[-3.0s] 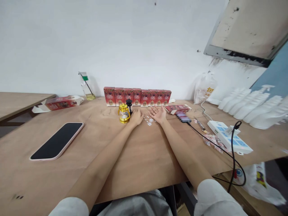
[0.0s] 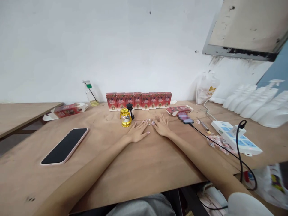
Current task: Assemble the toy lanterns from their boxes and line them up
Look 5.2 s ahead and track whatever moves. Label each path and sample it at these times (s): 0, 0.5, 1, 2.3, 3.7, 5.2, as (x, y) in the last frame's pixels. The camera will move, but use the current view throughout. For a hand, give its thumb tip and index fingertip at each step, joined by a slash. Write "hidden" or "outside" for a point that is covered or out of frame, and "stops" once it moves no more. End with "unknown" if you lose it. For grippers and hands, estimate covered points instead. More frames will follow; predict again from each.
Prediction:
red lantern box: (112, 101) (112, 101) hidden (95, 100) (136, 129) (132, 136)
left hand: (149, 132)/(150, 122) (113, 167)/(121, 148) (111, 104)/(112, 93) (95, 95)/(77, 82) (107, 125)/(111, 125) (122, 137)/(121, 138)
right hand: (151, 124)/(151, 119) (146, 133)/(145, 120) (131, 149)/(126, 137) (131, 148)/(130, 132) (146, 124)/(142, 127) (139, 144)/(141, 126)

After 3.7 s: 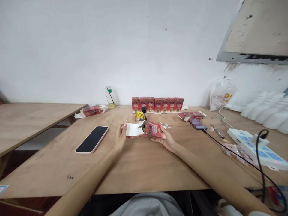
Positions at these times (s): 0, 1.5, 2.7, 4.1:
red lantern box: (151, 130) (147, 135) (172, 116) (170, 113)
left hand: (127, 124)/(129, 125) (139, 135)/(137, 136) (155, 123)/(150, 117) (161, 135)/(164, 133)
right hand: (160, 126)/(155, 129) (154, 143)/(156, 127) (172, 119)/(166, 118) (174, 119)/(165, 119)

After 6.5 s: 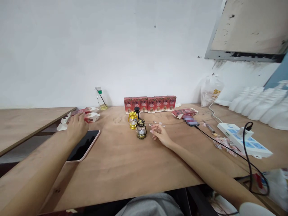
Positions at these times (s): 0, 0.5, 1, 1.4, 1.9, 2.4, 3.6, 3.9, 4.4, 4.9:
red lantern box: (89, 118) (79, 120) stops
left hand: (86, 120)/(85, 113) (139, 143)/(136, 134) (144, 138)/(140, 133) (140, 140)/(137, 133) (137, 138)/(135, 131) (143, 142)/(141, 132) (144, 134)/(139, 132) (141, 131)/(139, 132) (142, 134)/(139, 134) (141, 131)/(137, 131)
right hand: (151, 131)/(152, 128) (146, 138)/(148, 129) (145, 138)/(152, 121) (150, 130)/(152, 126) (147, 136)/(152, 139) (156, 124)/(156, 131) (155, 126)/(156, 131) (154, 126)/(156, 132) (154, 128)/(156, 131) (169, 117)/(167, 118)

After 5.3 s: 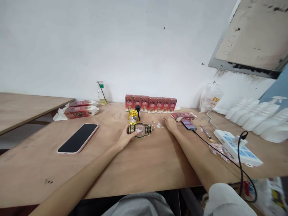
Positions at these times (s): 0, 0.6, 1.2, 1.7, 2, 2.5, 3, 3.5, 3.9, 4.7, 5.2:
bronze toy lantern: (140, 130) (138, 135) (134, 130) (139, 136) (140, 138) (141, 139) (141, 140) (138, 140) (139, 141) stops
left hand: (140, 130)/(135, 128) (140, 132)/(137, 129) (139, 129)/(133, 125) (138, 138)/(142, 129) (139, 140)/(143, 132) (141, 142)/(145, 134) (141, 143)/(146, 135) (136, 143)/(141, 134) (137, 144)/(143, 135) stops
right hand: (164, 119)/(163, 120) (162, 120)/(159, 117) (166, 123)/(163, 120) (146, 139)/(146, 139) (146, 140)/(146, 139) (144, 141)/(146, 141) (145, 142)/(146, 144) (152, 134)/(150, 136) (164, 125)/(164, 128) (161, 128)/(159, 125) (158, 124)/(155, 122)

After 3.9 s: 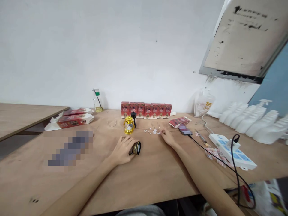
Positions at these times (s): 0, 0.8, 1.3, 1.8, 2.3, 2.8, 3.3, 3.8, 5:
right hand: (161, 131)/(161, 133) (157, 133)/(156, 130) (154, 129)/(152, 128) (160, 129)/(159, 126) (163, 129)/(161, 126) (159, 132)/(155, 131) (159, 131)/(156, 130) (162, 129)/(161, 126) (143, 147)/(139, 143)

